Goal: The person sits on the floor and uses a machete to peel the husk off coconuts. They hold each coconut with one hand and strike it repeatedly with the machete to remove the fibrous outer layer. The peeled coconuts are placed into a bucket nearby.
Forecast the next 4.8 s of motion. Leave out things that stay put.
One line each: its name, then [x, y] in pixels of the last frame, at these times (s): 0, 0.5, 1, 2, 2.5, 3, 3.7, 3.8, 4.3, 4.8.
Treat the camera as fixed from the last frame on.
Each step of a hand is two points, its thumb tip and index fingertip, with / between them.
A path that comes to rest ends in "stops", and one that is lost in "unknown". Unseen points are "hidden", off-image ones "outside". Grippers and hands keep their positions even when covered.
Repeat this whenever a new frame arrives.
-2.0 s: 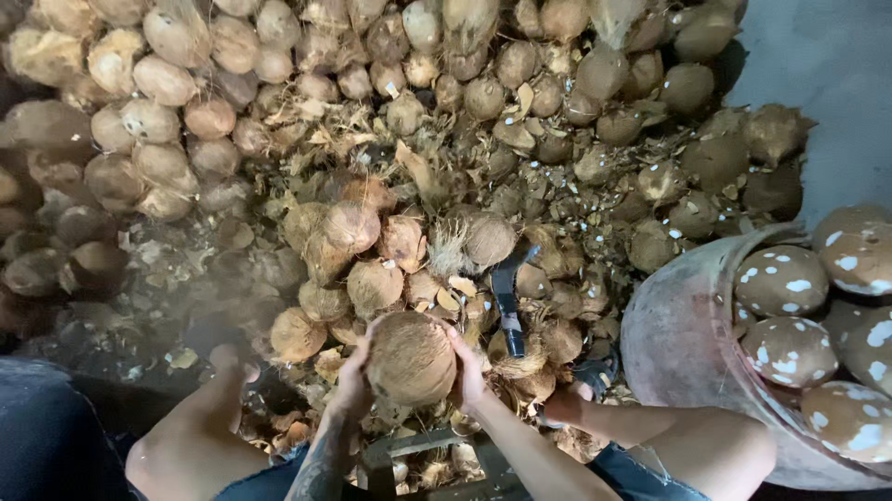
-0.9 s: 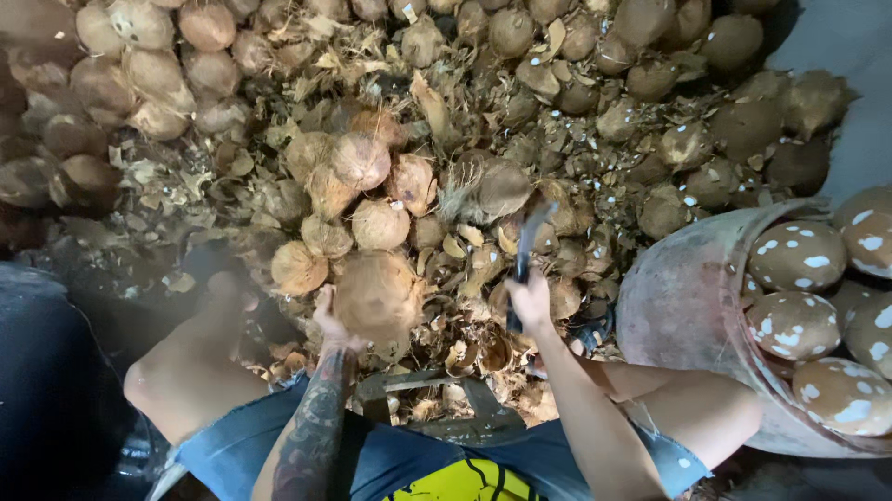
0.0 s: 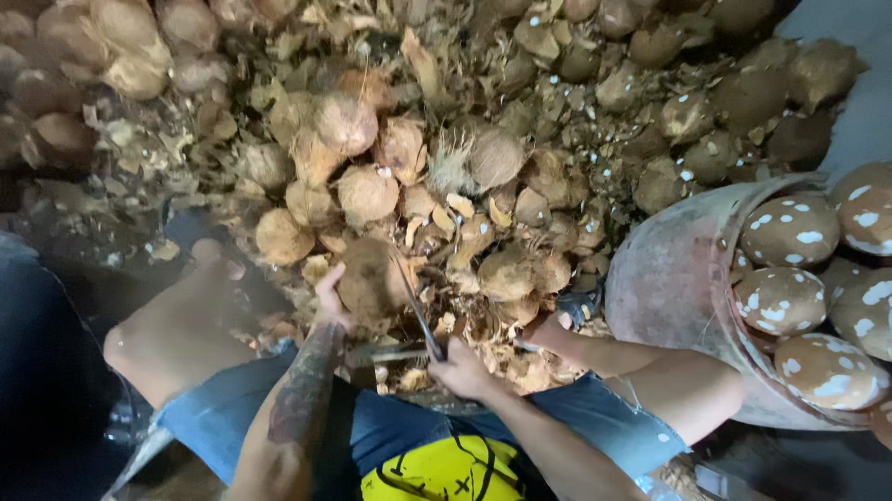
brown coconut: [371, 281] [370, 276] [376, 279] [378, 271] [367, 260] [368, 267] [369, 272] [370, 268] [371, 270] [381, 285]
curved machete with black handle: [420, 313] [418, 316] [436, 323] [439, 332] [451, 306] [439, 322] [434, 314] [432, 309] [459, 317] [446, 320]
left hand: [349, 262]/[367, 262] [344, 267]/[361, 262] [349, 263]/[363, 255] [347, 262]/[360, 257] [318, 249]/[351, 246] [325, 262]/[358, 254] [327, 260]/[353, 256] [329, 259]/[358, 262] [328, 253]/[352, 235] [320, 253]/[358, 246]
right hand: [432, 370]/[433, 375] [435, 363]/[435, 370] [424, 374]/[429, 364] [431, 377]/[431, 374] [439, 357]/[443, 372] [423, 365]/[438, 365] [434, 360]/[442, 375] [436, 368]/[437, 382] [448, 393]/[455, 387] [452, 373]/[457, 379]

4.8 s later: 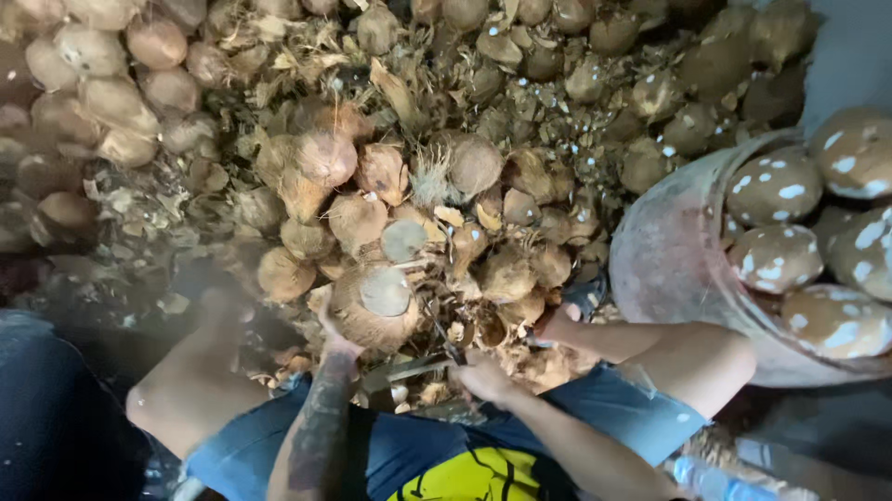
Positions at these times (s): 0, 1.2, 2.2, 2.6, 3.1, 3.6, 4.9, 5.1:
brown coconut: [374, 305] [349, 283] [355, 292] [359, 288] [365, 288] [374, 294] [362, 284] [365, 289]
curved machete with black handle: [440, 331] [511, 303] [420, 329] [552, 343] [419, 322] [469, 335] [452, 318] [477, 298]
left hand: [310, 281]/[347, 270] [303, 285]/[334, 267] [305, 298]/[336, 276] [308, 291]/[342, 282] [318, 281]/[328, 302] [339, 280]/[359, 274] [308, 296]/[323, 279] [324, 285]/[354, 278]
right hand: [453, 383]/[459, 389] [450, 400]/[464, 403] [430, 382]/[439, 389] [460, 393]/[465, 398] [445, 386]/[445, 385] [449, 448]/[462, 442] [451, 373]/[458, 392] [449, 382]/[452, 388]

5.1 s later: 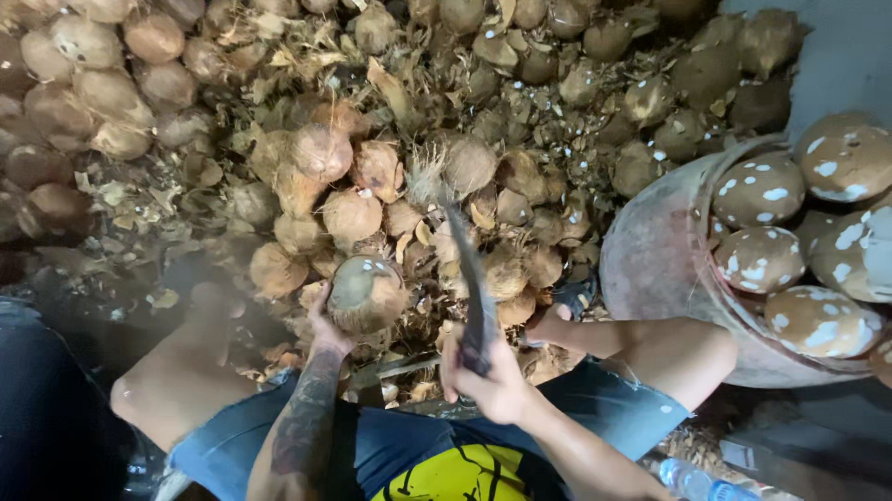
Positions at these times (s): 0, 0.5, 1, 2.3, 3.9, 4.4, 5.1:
curved machete with black handle: [475, 296] [450, 319] [431, 322] [422, 320] [428, 319] [486, 284] [470, 300]
left hand: [326, 289]/[356, 283] [311, 297]/[336, 283] [333, 286]/[354, 281] [321, 297]/[351, 290] [328, 284]/[360, 278] [311, 288]/[356, 274] [316, 294]/[351, 285]
right hand: [449, 379]/[452, 384] [462, 367]/[467, 375] [438, 367]/[445, 375] [431, 379]/[442, 390] [442, 363]/[445, 366] [456, 371]/[463, 378] [452, 368]/[456, 376]

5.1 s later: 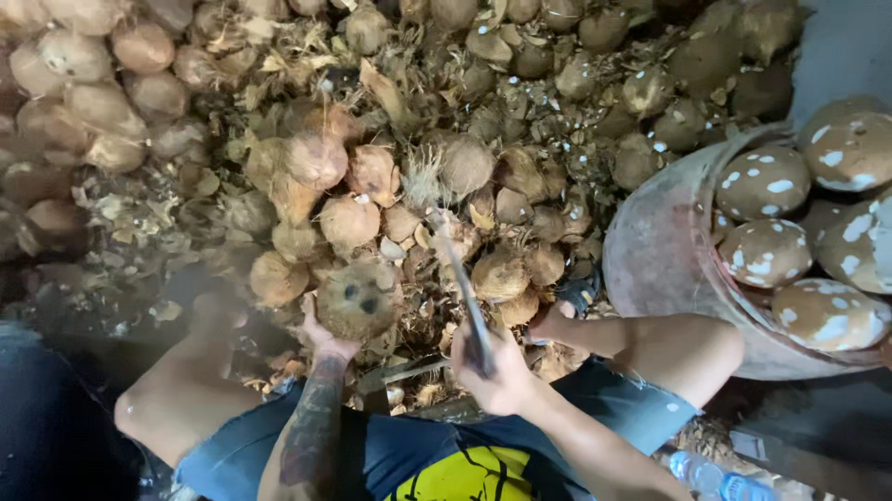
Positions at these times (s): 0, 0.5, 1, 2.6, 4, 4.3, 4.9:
curved machete with black handle: [467, 299] [446, 313] [429, 344] [439, 342] [441, 326] [521, 375] [504, 317]
left hand: [312, 298]/[347, 286] [306, 293]/[340, 282] [300, 280]/[329, 274] [308, 291]/[324, 285] [311, 294]/[332, 291] [309, 299]/[328, 295] [308, 298]/[332, 286]
right hand: [452, 368]/[455, 376] [439, 369]/[451, 385] [435, 387]/[440, 398] [431, 368]/[444, 382] [445, 373]/[454, 396] [453, 386]/[467, 402] [451, 372]/[455, 367]

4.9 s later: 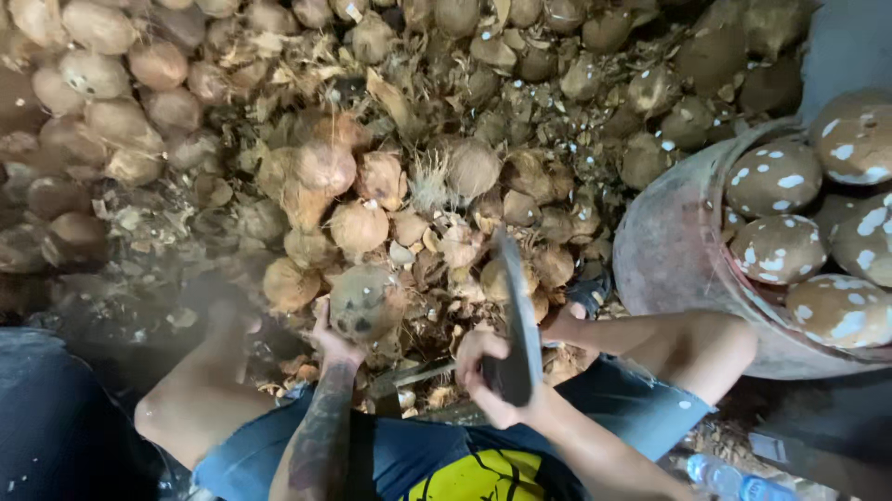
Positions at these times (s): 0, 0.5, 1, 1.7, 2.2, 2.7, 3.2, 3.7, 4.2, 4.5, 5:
brown coconut: [367, 302] [350, 290] [349, 298] [347, 301] [371, 307] [359, 298] [346, 299] [381, 305] [368, 291] [381, 295] [392, 308]
curved machete with black handle: [519, 320] [468, 300] [462, 336] [455, 327] [435, 344] [421, 332] [445, 329] [508, 280] [460, 319] [576, 402] [469, 305]
left hand: [326, 305]/[349, 293] [305, 308]/[329, 288] [310, 306]/[328, 298] [306, 316]/[330, 297] [328, 306]/[354, 293] [316, 309]/[339, 291] [331, 316]/[334, 299] [334, 296]/[359, 297] [326, 302]/[352, 283] [346, 301]/[363, 290] [351, 299]/[376, 297]
right hand: [467, 375]/[470, 369] [460, 359]/[466, 353] [460, 383]/[460, 381] [459, 372]/[465, 393] [449, 390]/[451, 401] [425, 412]/[428, 414] [458, 384]/[461, 392] [467, 360]/[474, 364] [463, 373]/[467, 388] [471, 361]/[468, 375] [466, 375]/[465, 377]

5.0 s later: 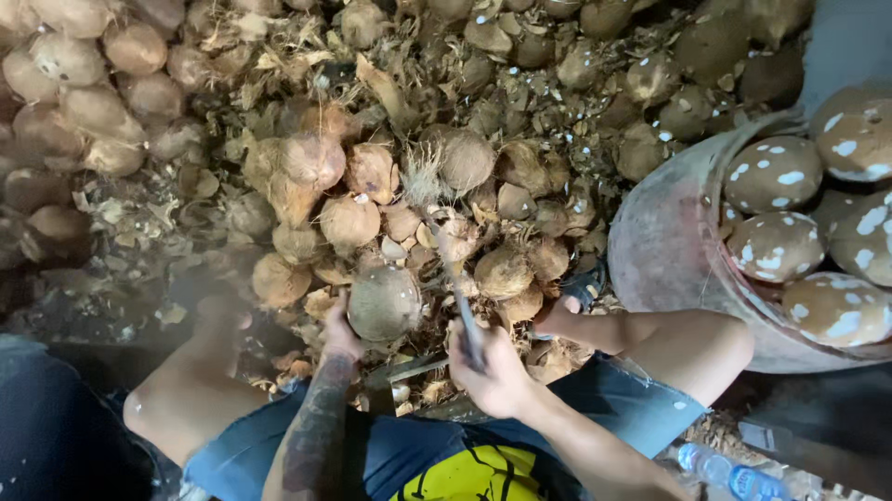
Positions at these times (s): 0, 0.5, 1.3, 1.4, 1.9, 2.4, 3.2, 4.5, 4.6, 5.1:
brown coconut: [383, 303] [377, 298] [376, 314] [377, 300] [366, 304] [373, 307] [374, 301] [370, 309] [370, 302] [361, 299]
curved machete with black handle: [461, 303] [432, 317] [449, 306] [453, 300] [447, 301] [450, 337] [429, 328] [501, 305] [531, 390] [433, 328]
left hand: [342, 295]/[367, 292] [335, 295]/[367, 285] [346, 290]/[364, 293] [339, 281]/[363, 286] [332, 295]/[363, 292] [328, 299]/[363, 288] [335, 294]/[359, 287] [333, 295]/[361, 290] [334, 295]/[362, 290] [338, 299]/[349, 300]
right hand: [459, 375]/[458, 378] [455, 370]/[465, 373] [458, 369]/[468, 371] [455, 370]/[462, 371] [466, 355]/[471, 360] [457, 375]/[461, 386] [445, 377]/[455, 377] [465, 368]/[468, 376] [453, 362]/[453, 361] [423, 380]/[434, 374]

